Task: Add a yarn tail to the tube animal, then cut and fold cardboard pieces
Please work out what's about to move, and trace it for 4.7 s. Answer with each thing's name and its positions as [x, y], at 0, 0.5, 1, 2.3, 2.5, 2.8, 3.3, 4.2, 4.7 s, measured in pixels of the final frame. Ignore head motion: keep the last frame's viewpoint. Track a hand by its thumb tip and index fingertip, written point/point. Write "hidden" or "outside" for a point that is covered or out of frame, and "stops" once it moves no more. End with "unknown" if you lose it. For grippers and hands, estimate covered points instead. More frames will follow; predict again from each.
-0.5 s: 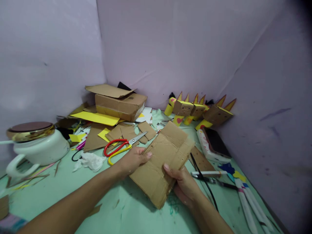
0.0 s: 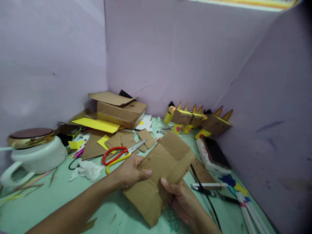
brown cardboard sheet: [159, 177] [170, 195] [168, 199] [164, 180] [166, 174] [168, 174] [164, 170] [162, 180] [159, 188]
left hand: [155, 177]/[155, 174] [148, 200]/[143, 202] [147, 202]/[144, 197] [142, 178]/[154, 173] [135, 178]/[151, 182] [135, 181]/[151, 184] unknown
right hand: [166, 177]/[161, 160] [187, 168]/[183, 173] [193, 171]/[185, 183] [195, 186]/[189, 179] [202, 187]/[195, 186] [210, 188]/[200, 191] [192, 171]/[192, 161] [193, 178]/[192, 167] [187, 174]/[181, 175]

